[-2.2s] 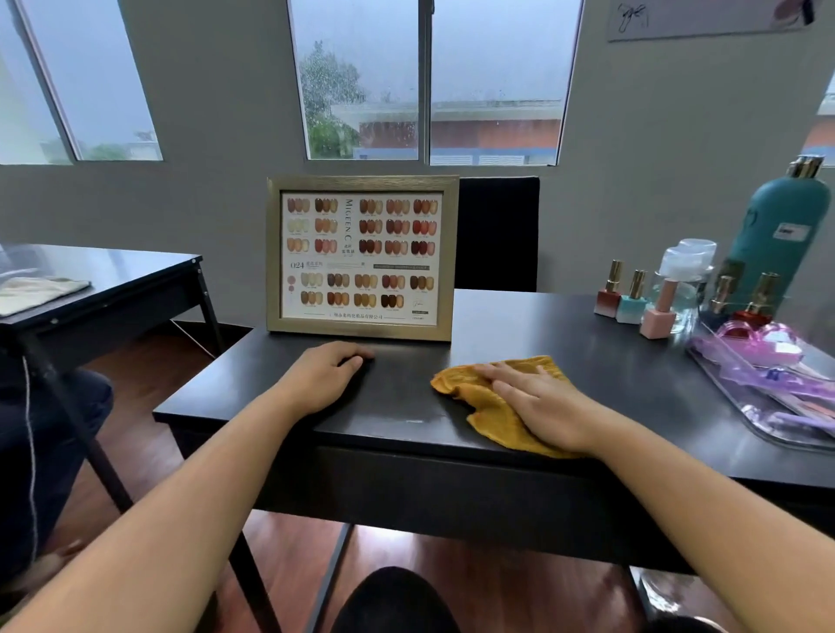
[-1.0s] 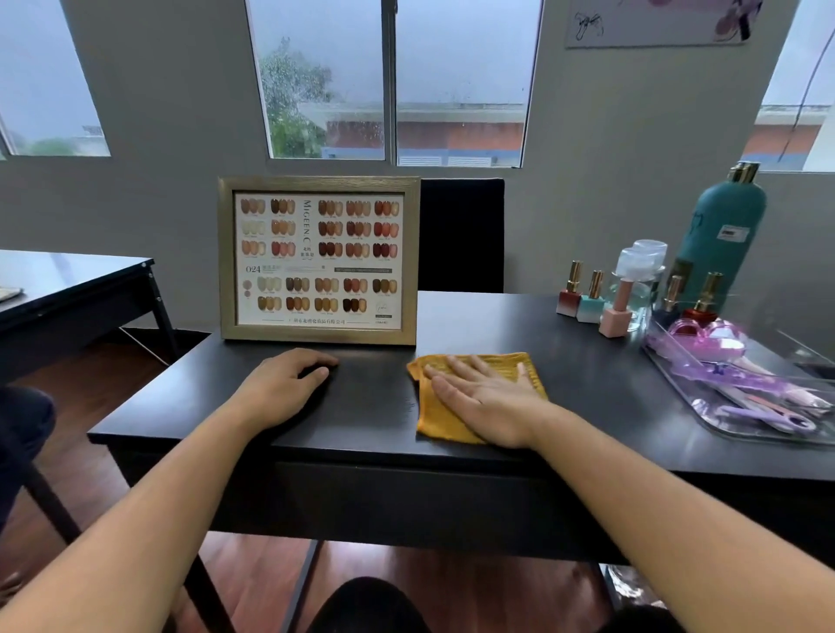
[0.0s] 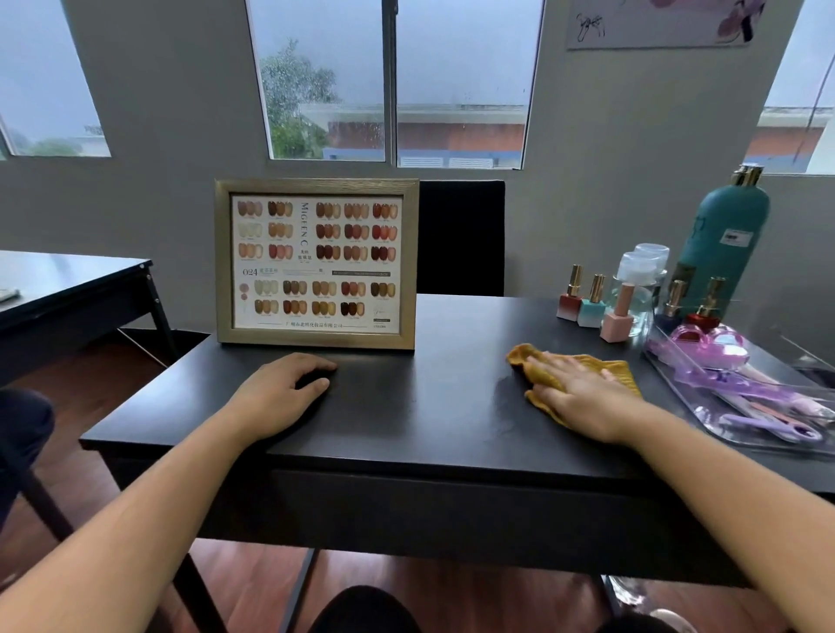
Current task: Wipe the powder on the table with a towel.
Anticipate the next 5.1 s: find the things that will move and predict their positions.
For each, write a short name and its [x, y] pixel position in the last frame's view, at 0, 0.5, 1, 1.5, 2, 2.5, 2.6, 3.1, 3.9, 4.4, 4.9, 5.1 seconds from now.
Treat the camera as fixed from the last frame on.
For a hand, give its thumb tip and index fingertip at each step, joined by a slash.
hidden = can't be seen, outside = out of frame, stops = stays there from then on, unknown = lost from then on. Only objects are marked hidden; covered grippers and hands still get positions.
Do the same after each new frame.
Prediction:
yellow towel: [571, 382] [506, 382] [602, 383] [498, 394] [338, 391] [369, 422] [422, 422] [565, 386] [596, 378] [560, 387] [508, 414] [508, 430]
left hand: [326, 376]/[337, 359] [327, 374]/[337, 357] [326, 378]/[338, 359] [288, 367]/[304, 359] [217, 372]/[243, 364] [217, 370]/[240, 367] [230, 370]/[252, 368] [362, 365]/[370, 362] [367, 371]/[369, 358] [366, 371]/[371, 359] [362, 371]/[373, 359] [379, 362]/[383, 353]
right hand: [531, 384]/[526, 353] [463, 387]/[457, 354] [557, 380]/[550, 352] [444, 390]/[450, 356] [278, 399]/[293, 363] [362, 434]/[319, 425] [414, 433]/[375, 426] [503, 384]/[510, 357] [526, 368]/[546, 345] [510, 388]/[513, 357] [441, 412]/[459, 372] [538, 350]/[532, 334]

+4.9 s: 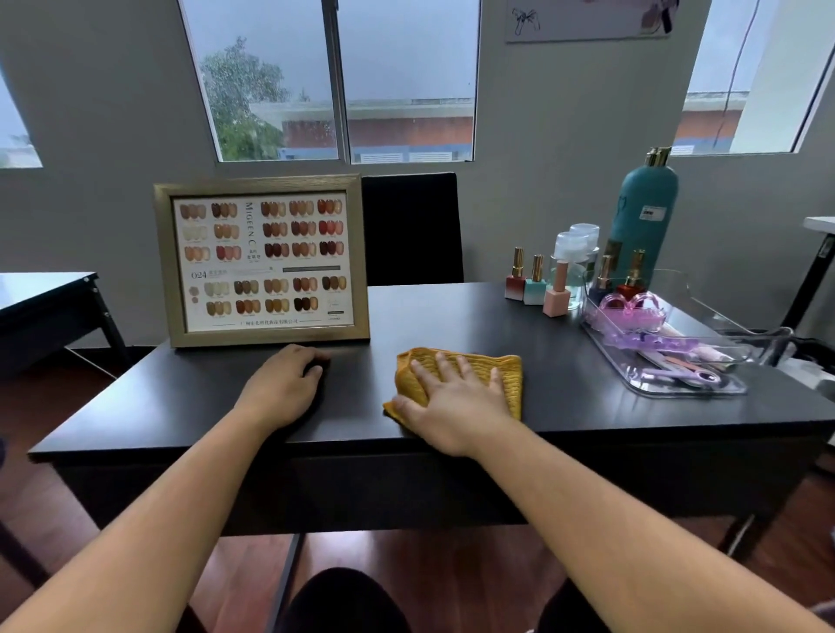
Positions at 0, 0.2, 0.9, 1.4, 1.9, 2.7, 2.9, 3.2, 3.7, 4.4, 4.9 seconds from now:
yellow towel: [457, 388] [456, 402] [326, 396] [296, 403] [166, 417] [183, 412] [162, 409] [268, 415] [134, 401] [168, 396] [170, 391]
left hand: [318, 362]/[329, 351] [333, 352]/[338, 344] [379, 377]/[368, 346] [377, 376]/[350, 360] [230, 408]/[230, 390] [251, 399]/[242, 367] [244, 389]/[223, 363] [335, 413]/[343, 372] [211, 381]/[201, 359] [209, 378]/[223, 356] [234, 368]/[234, 349]
right hand: [393, 392]/[411, 354] [475, 325]/[473, 313] [517, 359]/[509, 342] [515, 359]/[510, 343] [514, 361]/[508, 344] [438, 376]/[436, 350] [399, 380]/[398, 355] [382, 386]/[376, 360] stops

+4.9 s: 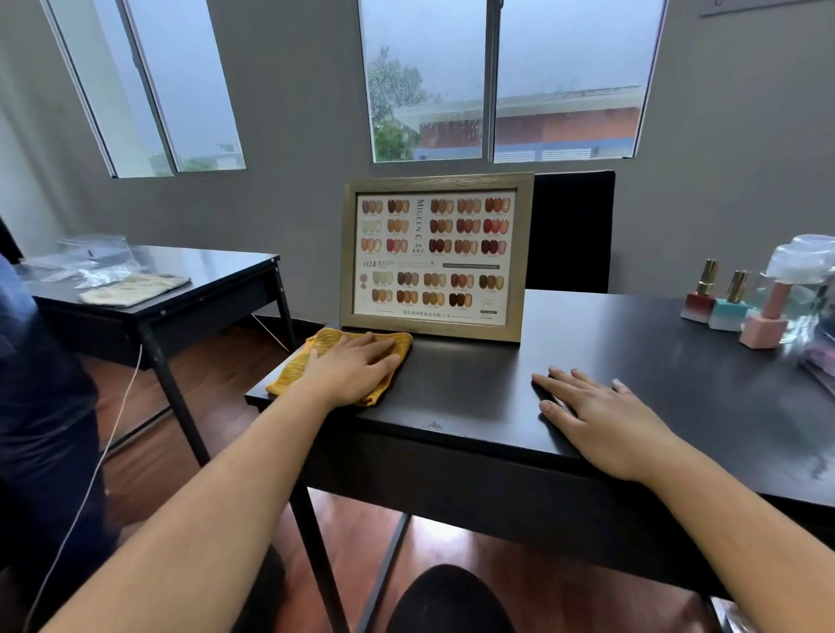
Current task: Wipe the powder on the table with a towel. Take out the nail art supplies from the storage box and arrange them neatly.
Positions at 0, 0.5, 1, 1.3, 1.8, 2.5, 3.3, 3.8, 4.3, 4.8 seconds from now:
left hand: [396, 353]/[393, 335] [404, 360]/[403, 336] [503, 335]/[496, 308] [697, 308]/[685, 273] outside outside/[824, 232] [830, 252]/[819, 234] outside/[825, 236] [833, 252]/[829, 236] [833, 234]/[819, 213]
right hand: [542, 397]/[530, 368] [542, 396]/[530, 366] [591, 375]/[592, 342] [810, 289]/[789, 279] outside outside outside outside outside outside

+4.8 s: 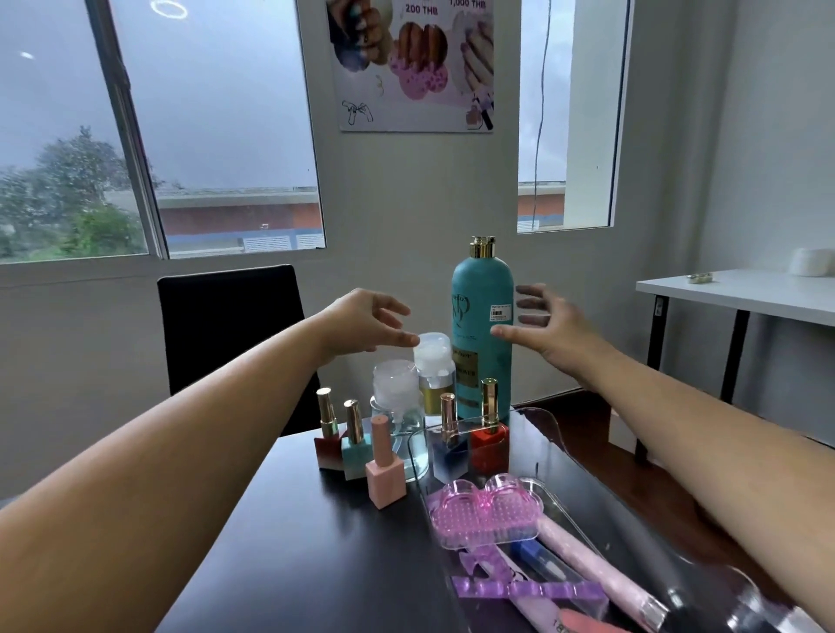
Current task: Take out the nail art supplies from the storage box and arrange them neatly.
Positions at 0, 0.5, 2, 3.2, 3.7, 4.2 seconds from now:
clear pump bottle of pale blue liquid: [398, 415] [397, 418] [389, 388] [386, 398] stops
red nail polish bottle: [488, 441] [488, 444] [507, 404] [507, 414] stops
navy nail polish bottle: [449, 449] [449, 449] [449, 449] [447, 450] [469, 420] [478, 421]
pink nail polish bottle: [385, 474] [385, 474] [385, 474] [384, 475] [426, 446] [451, 426]
left hand: [422, 340]/[414, 315] [400, 394]/[410, 358] [396, 362]/[392, 337] [384, 437]/[382, 419] [424, 400]/[425, 395] [453, 379]/[454, 376]
right hand: [492, 328]/[511, 291] [480, 403]/[471, 387] [508, 376]/[505, 354] [438, 412]/[434, 400] [462, 390]/[458, 381] [470, 376]/[466, 365]

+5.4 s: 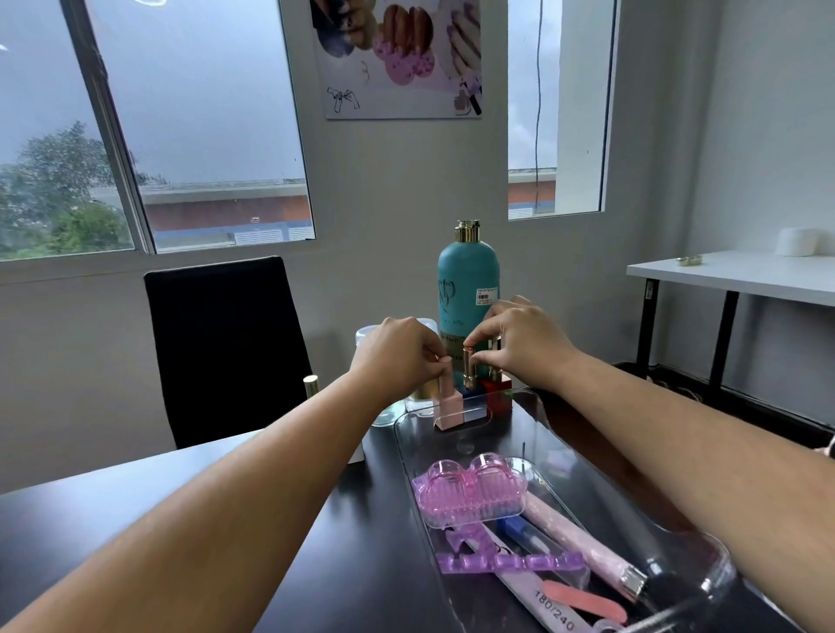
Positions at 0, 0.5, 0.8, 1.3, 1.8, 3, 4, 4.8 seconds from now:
navy nail polish bottle: [472, 401] [449, 406] stops
pink nail polish bottle: [447, 405] [420, 410] stops
turquoise nail polish bottle: [356, 452] [356, 452] [356, 452] [339, 441] [408, 415] [413, 414] [372, 443] [372, 443]
maroon ombre nail polish bottle: [312, 389] [312, 389] [312, 389] [315, 434] [376, 422] [391, 417] [359, 432] [359, 432]
clear plastic storage box: [535, 532] [535, 532] [535, 532] [535, 532] [535, 532] [535, 532] [526, 536] [413, 614]
left hand: [448, 354]/[445, 351] [389, 330]/[388, 316] [297, 376]/[297, 352] [322, 395]/[319, 388] [386, 385]/[375, 380] [401, 391]/[391, 387] [438, 488]/[425, 428] [283, 576]/[311, 507]
right hand: [467, 353]/[463, 338] [439, 349]/[438, 334] [348, 382]/[345, 361] [332, 399]/[338, 390] [404, 376]/[406, 367] [415, 370]/[414, 365] [527, 431]/[520, 383] [430, 538]/[432, 489]

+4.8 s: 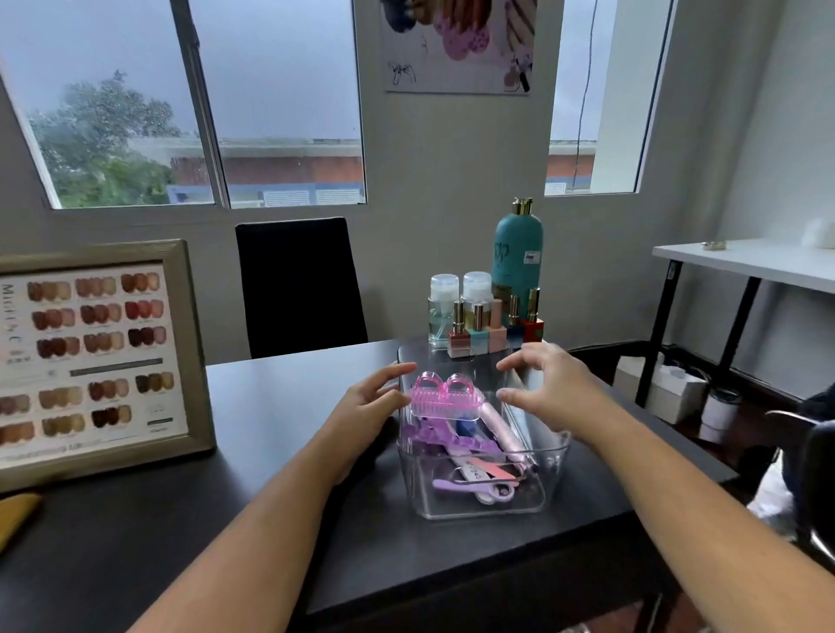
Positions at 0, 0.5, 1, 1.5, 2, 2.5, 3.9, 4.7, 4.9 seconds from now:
pink translucent nail brush: [445, 395] [433, 399] [438, 374] [447, 372] [439, 377] [431, 385] [441, 385] [427, 386] [427, 386]
left hand: [415, 396]/[428, 365] [410, 400]/[425, 367] [409, 398]/[410, 351] [404, 401]/[411, 355] [407, 401]/[411, 354] [413, 400]/[412, 355] [427, 375]/[417, 373] [411, 362]/[419, 356] [411, 362]/[419, 358]
right hand: [494, 392]/[495, 369] [445, 415]/[446, 395] [449, 392]/[452, 374] [464, 374]/[456, 360] [454, 383]/[443, 363] [443, 396]/[432, 373] [476, 397]/[492, 392] [433, 438]/[448, 413] [435, 438]/[444, 409]

